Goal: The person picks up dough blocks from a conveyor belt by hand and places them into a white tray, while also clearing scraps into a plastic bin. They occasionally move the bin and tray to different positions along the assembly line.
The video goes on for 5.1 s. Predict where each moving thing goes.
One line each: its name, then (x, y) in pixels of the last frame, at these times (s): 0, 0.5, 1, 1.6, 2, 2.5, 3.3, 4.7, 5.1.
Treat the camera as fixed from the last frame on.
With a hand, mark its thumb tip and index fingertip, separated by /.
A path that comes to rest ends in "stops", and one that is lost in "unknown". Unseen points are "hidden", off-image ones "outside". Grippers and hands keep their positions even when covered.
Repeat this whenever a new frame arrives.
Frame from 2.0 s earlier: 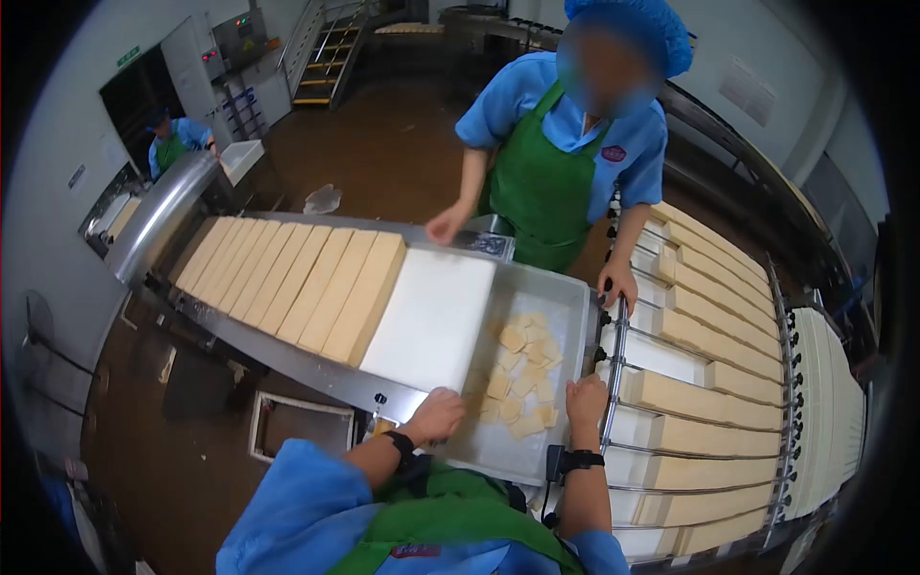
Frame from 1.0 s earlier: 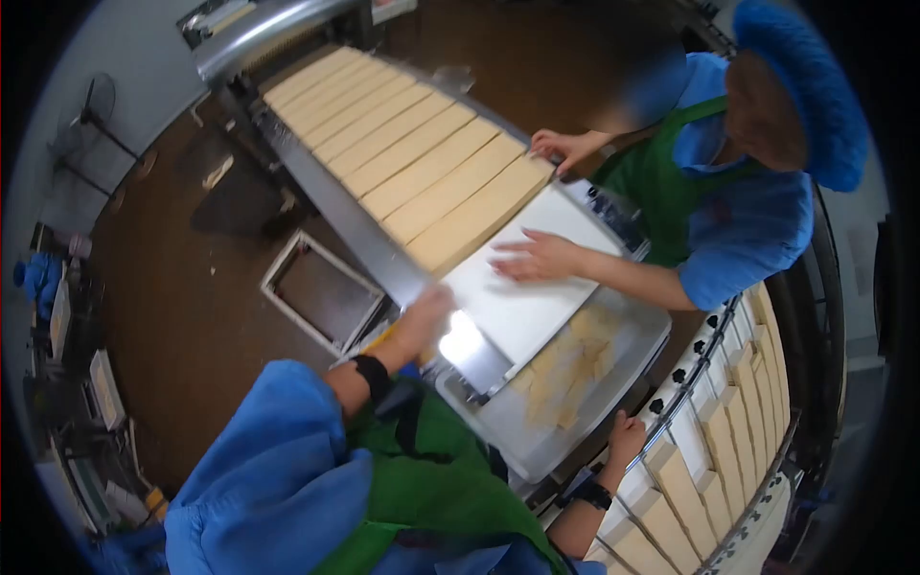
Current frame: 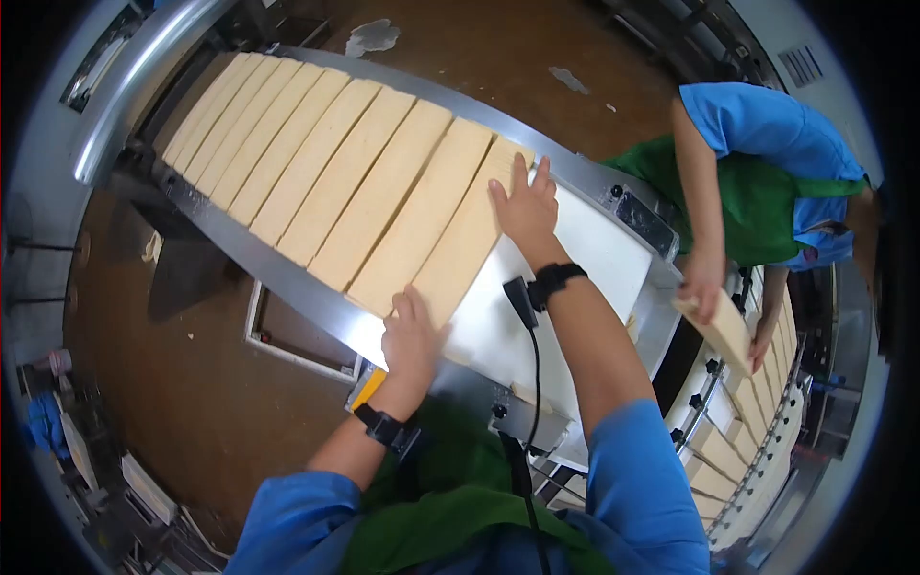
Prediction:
long pale dough block: (467, 237) (521, 266) (667, 376) (740, 423) (741, 438) (733, 464) hidden hidden hidden
long pale dough block: (421, 213) (421, 213) (421, 213) (421, 213) (421, 213) (421, 213) (435, 204) (654, 445) (626, 541)
left hand: (446, 328)/(405, 289) (464, 343)/(445, 289) (585, 376)/(605, 334) (716, 406)/(738, 391) (719, 401)/(736, 391) (622, 374)/(630, 348) (413, 298)/(374, 260) (620, 459)/(657, 432) (604, 548)/(629, 554)
right hand: (492, 188)/(520, 160) (554, 216)/(589, 206) (685, 354)/(700, 369) (737, 420)/(732, 426) (725, 420)/(733, 425) (670, 414)/(678, 401) (491, 212)/(519, 183) (684, 451)/(688, 464) (653, 541)/(644, 544)

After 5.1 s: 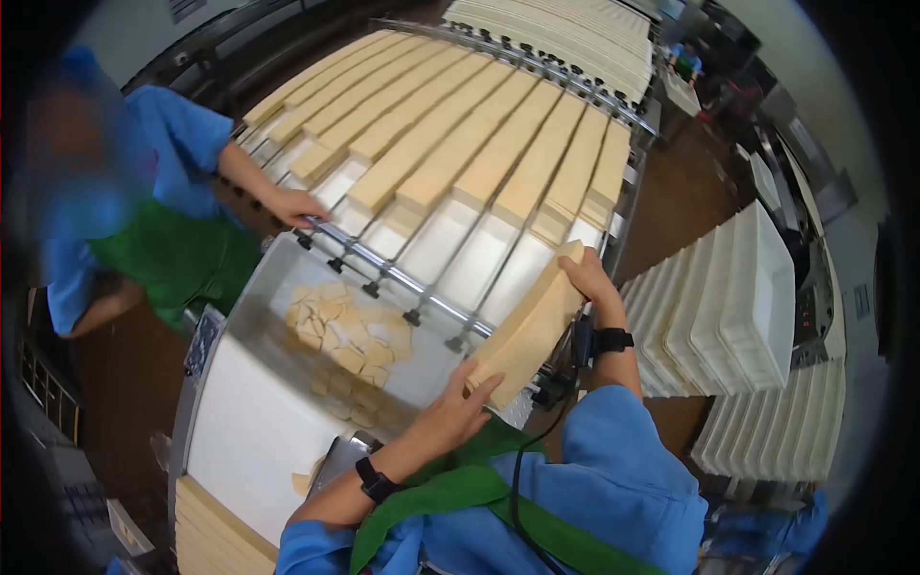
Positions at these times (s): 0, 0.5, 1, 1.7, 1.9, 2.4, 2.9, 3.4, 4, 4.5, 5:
long pale dough block: (529, 328) (572, 285) (584, 248) (581, 229) stops
small square dough scrap: (302, 484) (302, 484) (302, 484) (302, 484) (302, 484) (322, 436) (319, 434) hidden hidden hidden hidden
left hand: (481, 416)/(499, 379) (540, 373)/(555, 339) (545, 330)/(569, 299) (348, 400)/(319, 388) (341, 440)/(310, 438) (315, 445)/(304, 450) (333, 454)/(315, 450) (342, 433)/(318, 410) (339, 433)/(320, 411) (344, 437)/(325, 414) (268, 502)/(252, 511)
right hand: (559, 257)/(576, 253) (584, 216)/(592, 219) (588, 216)/(605, 203) (440, 286)/(429, 257) (383, 311)/(369, 274) (376, 311)/(370, 275) (377, 313)/(369, 269) (436, 377)/(451, 375) (442, 373)/(445, 378) (444, 369)/(448, 374) (412, 349)/(422, 345)

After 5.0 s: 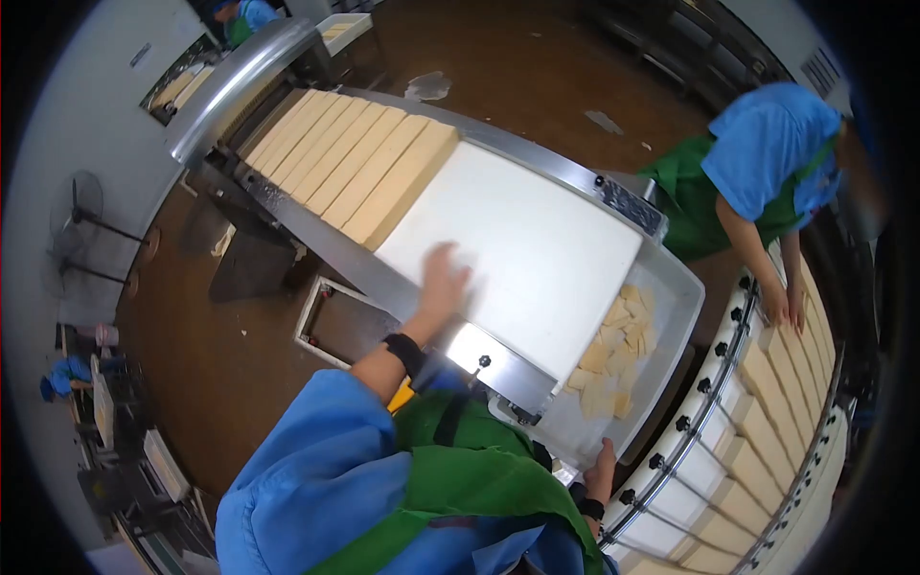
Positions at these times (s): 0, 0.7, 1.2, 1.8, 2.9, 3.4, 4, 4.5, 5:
long pale dough block: (400, 184) (410, 173) (409, 178) (600, 324) (669, 533) (674, 539) (682, 553) stops
left hand: (464, 272)/(448, 247) (392, 238)/(362, 211) (393, 240)/(365, 209) (521, 337)/(532, 291) (615, 527)/(633, 525) (639, 507)/(661, 512) (570, 399)/(572, 394) stops
right hand: (605, 436)/(600, 439) (477, 205)/(501, 187) (424, 146)/(450, 130) (650, 315)/(684, 338) (692, 543)/(692, 548) (683, 517)/(695, 519) (652, 428)/(674, 413) stops

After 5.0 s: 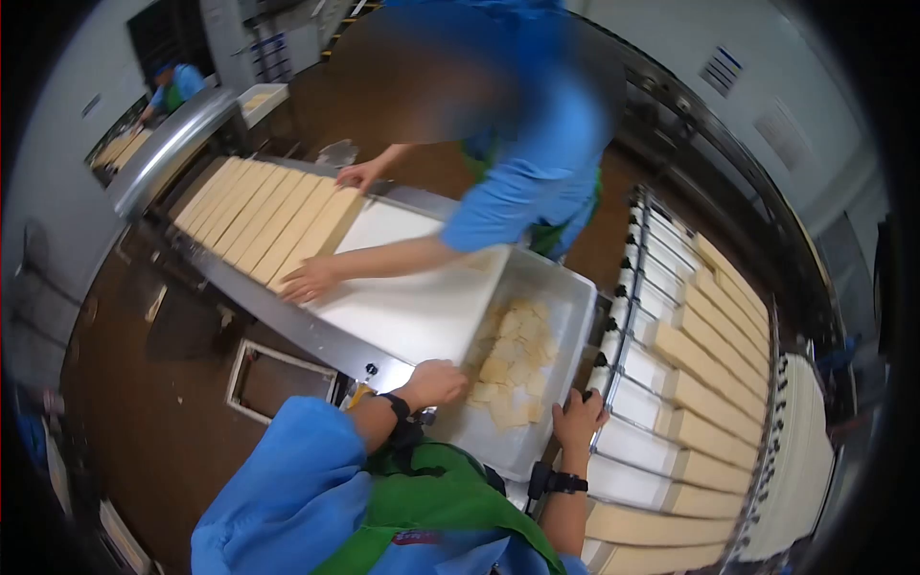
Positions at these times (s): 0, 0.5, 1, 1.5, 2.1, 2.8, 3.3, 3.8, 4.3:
long pale dough block: (298, 230) (298, 230) (298, 230) (298, 230) (298, 230) (298, 230) (298, 230) (353, 256) (349, 262)
left hand: (459, 391)/(458, 387) (456, 388)/(457, 384) (459, 389)/(460, 386) (457, 386)/(462, 384) (457, 385)/(462, 382) (456, 388)/(455, 357) (397, 318)/(389, 299) (320, 300)/(295, 279) (321, 300)/(297, 275)
right hand: (555, 410)/(574, 394) (555, 407)/(572, 393) (551, 402)/(569, 394) (548, 398)/(569, 393) (546, 394)/(568, 391) (554, 401)/(571, 396) (552, 380)/(570, 371) (399, 275)/(417, 257) (347, 203)/(367, 192)

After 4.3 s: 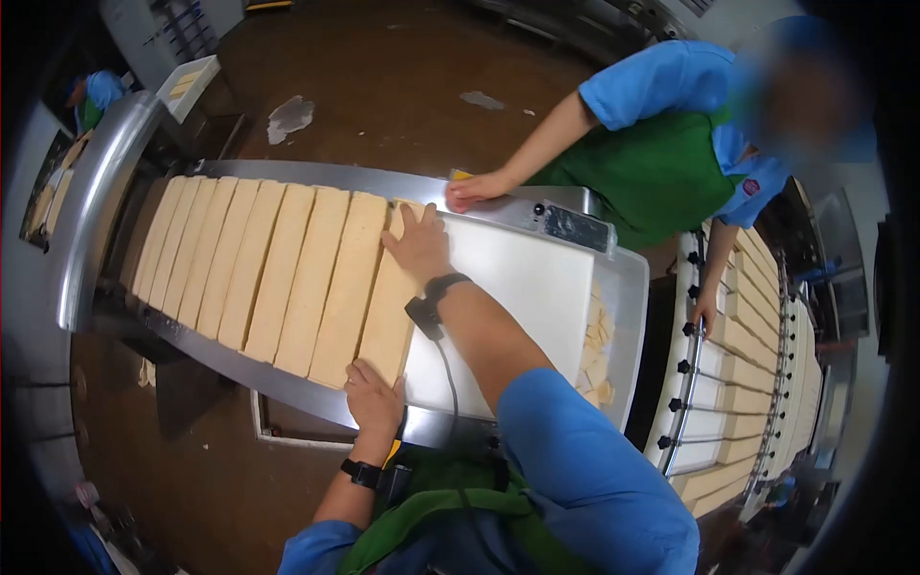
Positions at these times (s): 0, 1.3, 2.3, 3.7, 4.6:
long pale dough block: (391, 295) (655, 447) (703, 446) stops
long pale dough block: (312, 279) (312, 279) (312, 279) (483, 328) (669, 413)
left hand: (400, 382)/(354, 361) (687, 478)/(709, 458) (511, 384)/(496, 362) (451, 402)/(419, 364) (691, 449)/(710, 422)
right hand: (388, 235)/(410, 208) (719, 448)/(723, 454) (650, 403)/(652, 401) (521, 275)/(559, 265) (722, 423)/(725, 430)

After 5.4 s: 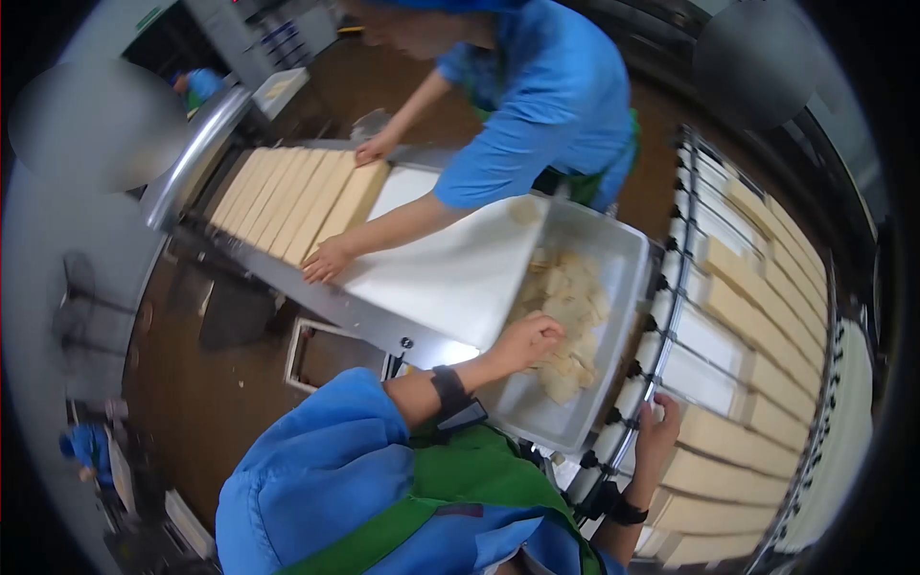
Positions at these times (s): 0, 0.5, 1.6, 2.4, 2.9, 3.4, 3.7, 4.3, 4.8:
long pale dough block: (313, 206) (313, 206) (326, 204) (521, 279) (684, 362) (707, 380) (719, 390) (737, 406) (737, 406)
left hand: (551, 344)/(559, 331) (368, 279)/(357, 270) (330, 256)/(303, 241) (450, 301)/(448, 257) (633, 356)/(658, 318) (658, 359)/(676, 335) (661, 371)/(677, 354) (494, 385)/(496, 383) (500, 378)/(496, 378)
right hand: (647, 408)/(657, 396) (517, 329)/(517, 326) (340, 175)/(359, 158) (577, 273)/(617, 290) (729, 384)/(726, 396) (742, 397)/(745, 404) (706, 380)/(730, 378) (619, 355)/(621, 359) (623, 349)/(625, 351)

